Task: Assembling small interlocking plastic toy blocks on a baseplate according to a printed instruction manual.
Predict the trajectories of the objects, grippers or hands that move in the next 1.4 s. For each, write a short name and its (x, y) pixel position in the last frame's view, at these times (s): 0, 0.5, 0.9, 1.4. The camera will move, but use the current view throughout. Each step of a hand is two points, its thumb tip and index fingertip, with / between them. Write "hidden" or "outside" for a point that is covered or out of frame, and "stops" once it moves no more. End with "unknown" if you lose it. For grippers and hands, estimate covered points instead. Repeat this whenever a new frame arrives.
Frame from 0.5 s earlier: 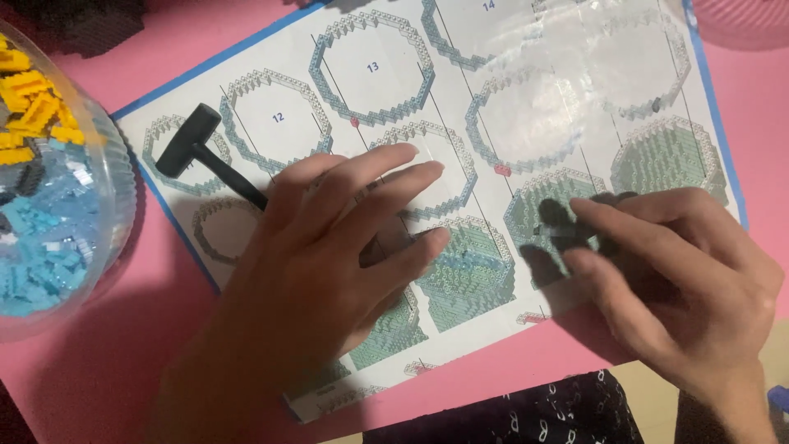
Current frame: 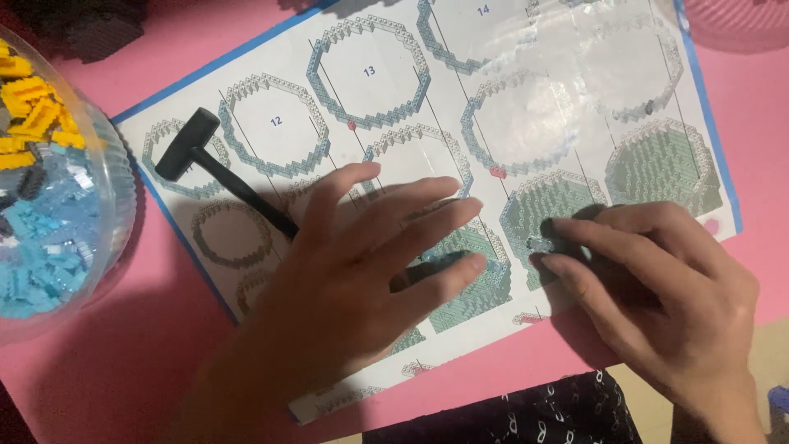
small light blue toy block: (540, 245) (505, 251) (499, 258) (498, 259)
right hand: (550, 255)/(560, 226) (527, 265)/(526, 241) (523, 271)/(516, 248) (519, 269)/(515, 248)

